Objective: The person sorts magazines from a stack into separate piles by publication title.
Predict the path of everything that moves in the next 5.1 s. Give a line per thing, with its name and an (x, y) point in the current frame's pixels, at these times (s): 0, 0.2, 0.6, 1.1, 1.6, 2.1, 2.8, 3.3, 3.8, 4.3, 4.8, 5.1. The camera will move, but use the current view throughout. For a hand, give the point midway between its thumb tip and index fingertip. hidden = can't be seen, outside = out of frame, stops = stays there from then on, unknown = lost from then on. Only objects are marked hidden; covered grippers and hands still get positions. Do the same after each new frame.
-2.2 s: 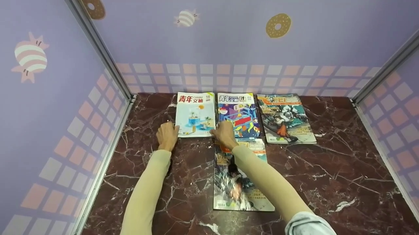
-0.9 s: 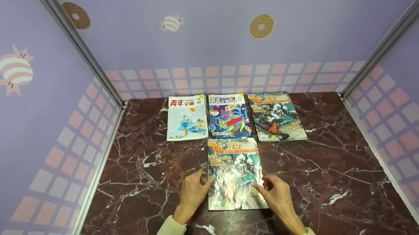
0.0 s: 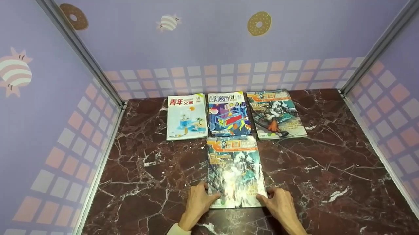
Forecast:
teal comic magazine with orange title: (235, 170) (236, 170) (236, 171) (239, 170) (243, 166) (253, 153) (267, 135) (273, 123) (274, 115) stops
left hand: (213, 189) (212, 189) (213, 186) (217, 186) (219, 182) (230, 172) (244, 155) (250, 140) (253, 131) (255, 128) stops
right hand: (258, 192) (259, 194) (261, 196) (264, 196) (268, 192) (280, 178) (292, 157) (297, 142) (298, 131) (298, 126) stops

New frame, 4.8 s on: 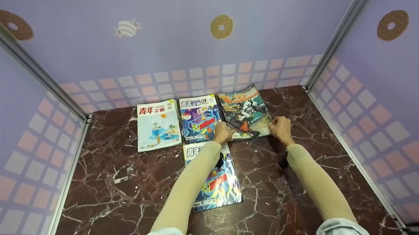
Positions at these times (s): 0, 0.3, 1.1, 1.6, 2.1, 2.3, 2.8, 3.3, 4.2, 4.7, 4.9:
left hand: (229, 130) (231, 129) (231, 131) (228, 129) (216, 151) (208, 168) (192, 193) (191, 198) (192, 195) (197, 191) (199, 191)
right hand: (270, 123) (271, 123) (273, 125) (262, 127) (243, 161) (237, 176) (233, 187) (233, 189) (235, 189) (232, 190) (230, 189)

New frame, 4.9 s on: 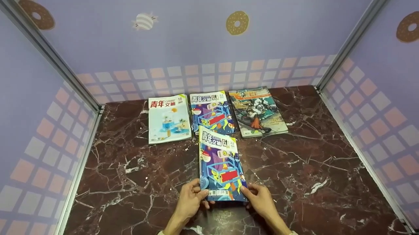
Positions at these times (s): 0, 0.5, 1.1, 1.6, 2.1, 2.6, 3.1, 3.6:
purple and blue illustrated magazine: (221, 165) (223, 160) (220, 138) (218, 123) (213, 113) stops
left hand: (209, 184) (204, 186) (205, 160) (203, 143) (196, 130) stops
right hand: (239, 185) (241, 177) (240, 152) (237, 135) (230, 122) stops

